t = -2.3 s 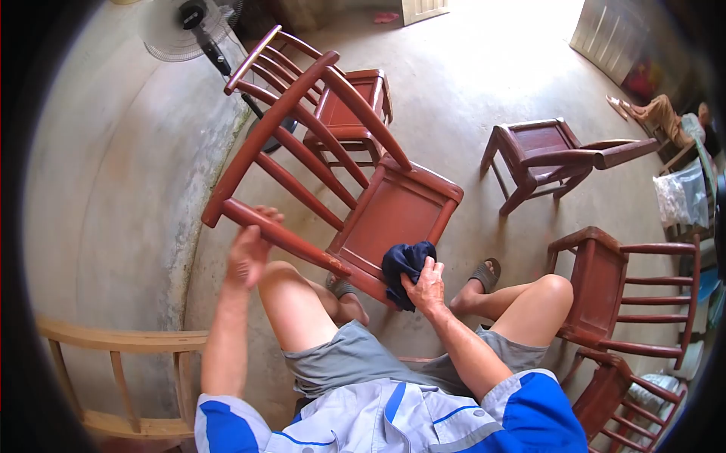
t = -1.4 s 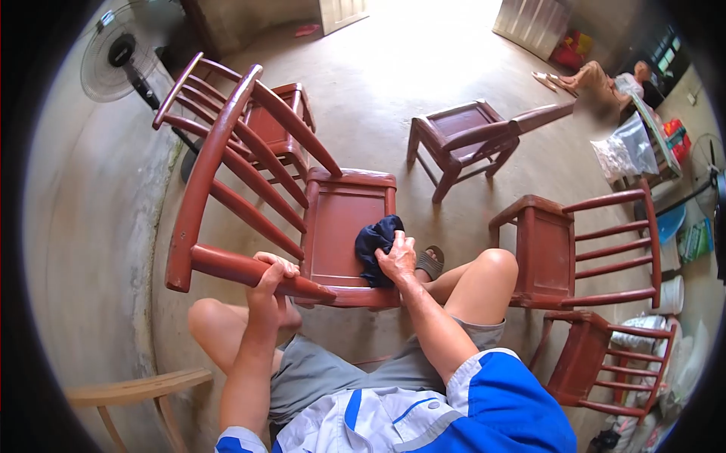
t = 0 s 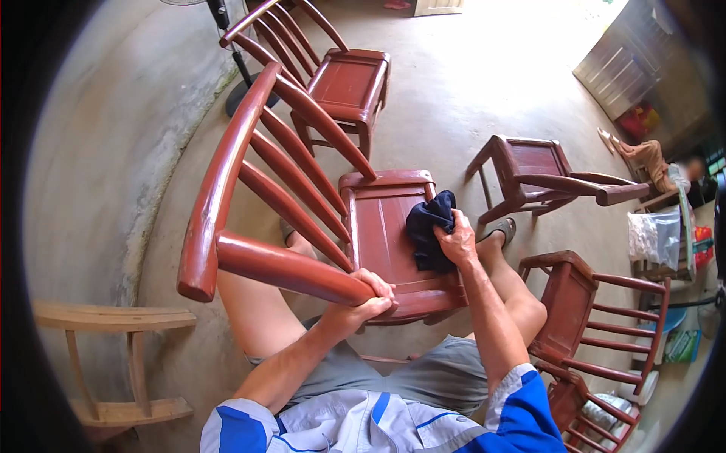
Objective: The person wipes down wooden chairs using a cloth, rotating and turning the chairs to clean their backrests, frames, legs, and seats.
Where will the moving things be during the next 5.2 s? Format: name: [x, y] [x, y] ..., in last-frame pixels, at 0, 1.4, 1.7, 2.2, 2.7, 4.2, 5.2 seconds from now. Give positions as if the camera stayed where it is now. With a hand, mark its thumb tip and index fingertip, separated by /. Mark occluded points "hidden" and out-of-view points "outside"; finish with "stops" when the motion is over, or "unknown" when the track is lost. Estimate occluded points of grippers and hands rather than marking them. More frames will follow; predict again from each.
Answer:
red-brown wooden chair: [365, 240] [391, 192] [377, 198] [381, 197] [372, 201] [365, 203] [374, 213]
dark navy cloth: [430, 229] [469, 189] [390, 246] [441, 193] [385, 256] [399, 212] [395, 275]
left hand: [388, 300]/[381, 294] [386, 192]/[385, 189] [352, 192]/[348, 191] [359, 192]/[354, 190] [355, 195]/[350, 193] [356, 203]/[353, 200] [331, 197]/[330, 193]
right hand: [434, 226]/[449, 209] [466, 200]/[485, 188] [390, 266]/[404, 244] [446, 201]/[461, 184] [393, 278]/[406, 250] [404, 222]/[419, 200] [401, 290]/[414, 264]

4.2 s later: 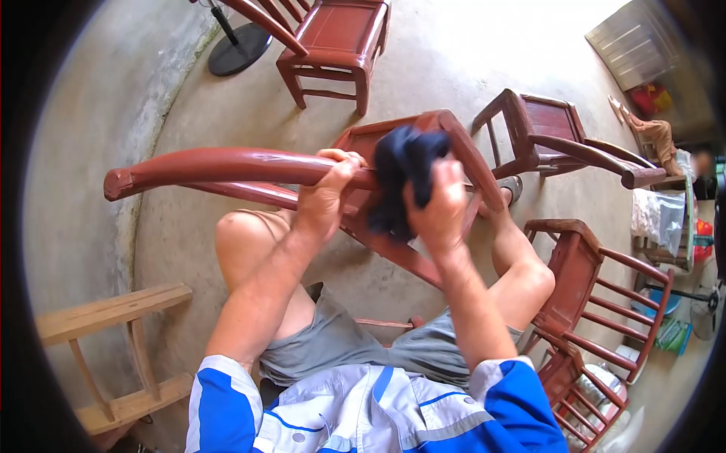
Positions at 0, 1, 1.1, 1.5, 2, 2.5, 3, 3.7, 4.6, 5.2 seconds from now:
red-brown wooden chair: [363, 164] [374, 174] [377, 170] [388, 174] [390, 177] [375, 169] [384, 178] [380, 184] [374, 181] [360, 167]
dark navy cloth: [404, 173] [398, 247] [424, 242] [458, 199] [497, 213] [467, 210] [474, 223] [436, 265] [453, 298] [443, 187]
left hand: [351, 165]/[347, 161] [321, 157]/[319, 152] [327, 152]/[326, 147] [336, 156]/[334, 151] [341, 152]/[339, 149] [323, 149]/[325, 149] [337, 154]/[332, 152] [339, 151]/[337, 154] [326, 140]/[323, 146] [304, 143]/[296, 146]
right hand: [410, 185]/[429, 161] [405, 264]/[421, 235] [432, 253]/[450, 232] [467, 200]/[483, 184] [511, 217]/[526, 202] [461, 230]/[476, 207] [478, 224]/[491, 208] [432, 287]/[437, 266] [447, 321]/[456, 303] [443, 196]/[462, 171]

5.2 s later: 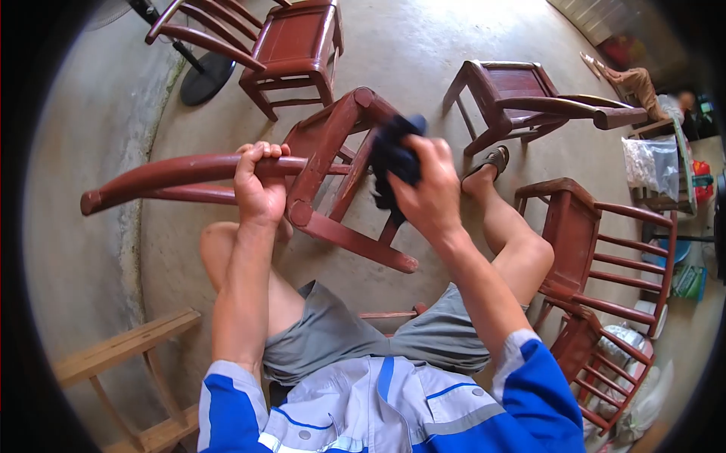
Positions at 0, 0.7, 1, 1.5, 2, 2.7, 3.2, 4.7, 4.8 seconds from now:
red-brown wooden chair: [314, 159] [319, 156] [313, 156] [313, 152] [309, 155] [303, 153] [308, 154] [327, 168] [329, 166]
dark navy cloth: [394, 161] [447, 202] [454, 179] [392, 125] [461, 191] [399, 147] [386, 172] [389, 263] [374, 270]
left hand: [259, 147]/[253, 151] [263, 151]/[255, 151] [261, 151]/[252, 152] [259, 152]/[252, 152] [254, 151]/[247, 151] [251, 153]/[245, 153] [267, 154]/[257, 152] [310, 158]/[304, 161] [310, 154]/[302, 155]
right hand: [397, 169]/[408, 141] [457, 188]/[474, 182] [463, 164]/[475, 154] [386, 102]/[398, 92] [476, 160]/[489, 161] [407, 133]/[417, 113] [363, 143]/[366, 129] [367, 229]/[368, 216] [356, 235]/[351, 232]

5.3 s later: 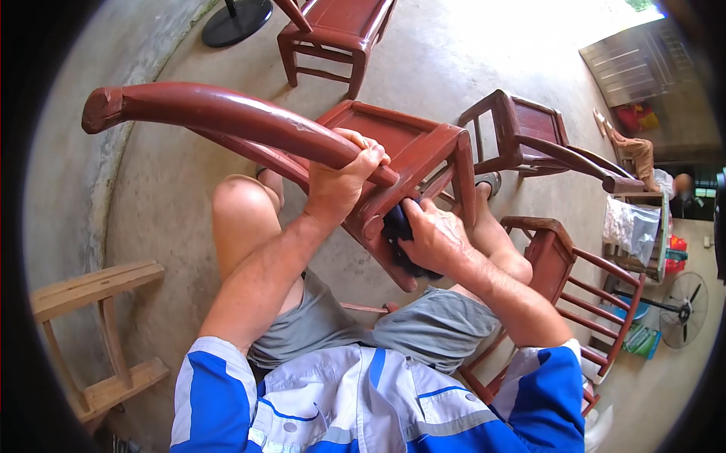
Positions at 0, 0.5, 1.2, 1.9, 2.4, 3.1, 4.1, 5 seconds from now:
red-brown wooden chair: [391, 161] [383, 157] [378, 152] [389, 156] [391, 157] [432, 170] [354, 146] [317, 171]
dark navy cloth: [403, 232] [408, 285] [431, 260] [447, 209] [440, 231] [440, 266] [427, 272] [426, 271]
left hand: [378, 151]/[365, 144] [361, 137]/[353, 136] [344, 125]/[336, 121] [359, 139]/[350, 134] [370, 140]/[364, 138] [436, 152]/[429, 153] [304, 150]/[294, 150] [274, 215]/[268, 220]
right hand: [408, 233]/[409, 215] [414, 276]/[410, 256] [436, 246]/[440, 225] [459, 191]/[452, 174] [446, 213]/[454, 206] [454, 248]/[447, 237] [432, 264]/[433, 253] [428, 261]/[430, 249]

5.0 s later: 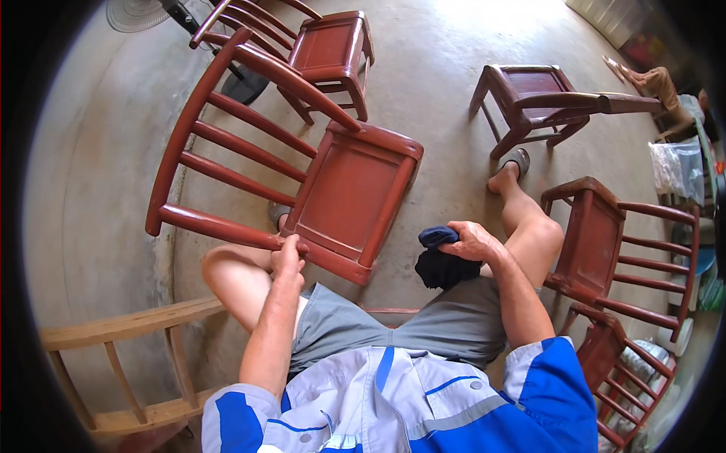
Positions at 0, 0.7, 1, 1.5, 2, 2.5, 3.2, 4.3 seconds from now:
red-brown wooden chair: [327, 190] [328, 192] [335, 183] [344, 174] [330, 167] [331, 168] [331, 169] [339, 169]
dark navy cloth: [444, 258] [392, 241] [398, 240] [396, 234] [375, 241] [413, 143] [401, 199] [382, 260]
left hand: [297, 234]/[295, 240] [345, 247]/[337, 244] [354, 240]/[352, 242] [351, 230]/[351, 229] [334, 223]/[331, 219] [332, 222]/[330, 219] [331, 222]/[329, 218] [348, 258]/[324, 221]
right hand: [441, 247]/[445, 236] [394, 212]/[389, 210] [401, 215]/[398, 208] [399, 212]/[402, 194] [375, 226]/[376, 215] [415, 132]/[427, 118] [411, 172]/[417, 163] [381, 267]/[383, 224]

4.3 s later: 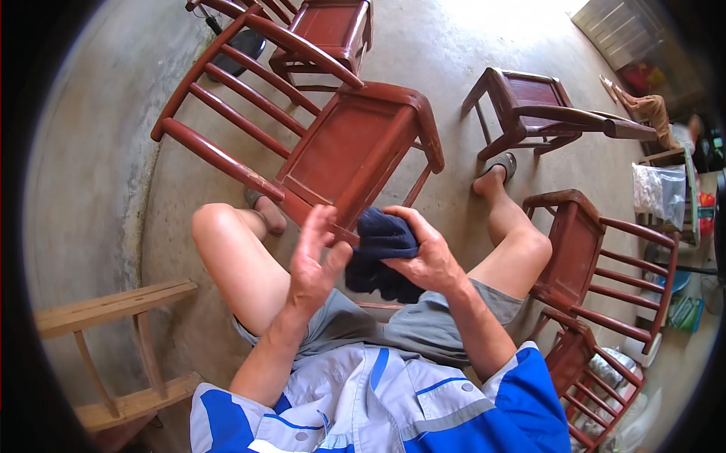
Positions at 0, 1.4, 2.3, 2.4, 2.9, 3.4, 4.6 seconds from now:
dark navy cloth: [382, 251] [365, 245] [387, 242] [394, 246] [421, 144] [367, 234] [413, 166]
left hand: [349, 248]/[319, 205] [379, 271]/[375, 239] [391, 262]/[389, 247] [391, 269]/[392, 251] [322, 219]/[325, 222] [330, 212]/[332, 213] [332, 213]/[331, 214]
right hand: [380, 260]/[385, 213] [382, 264]/[385, 227] [386, 258]/[398, 222] [395, 252]/[402, 223] [422, 139]/[437, 120] [375, 247]/[368, 225] [412, 154]/[422, 144]

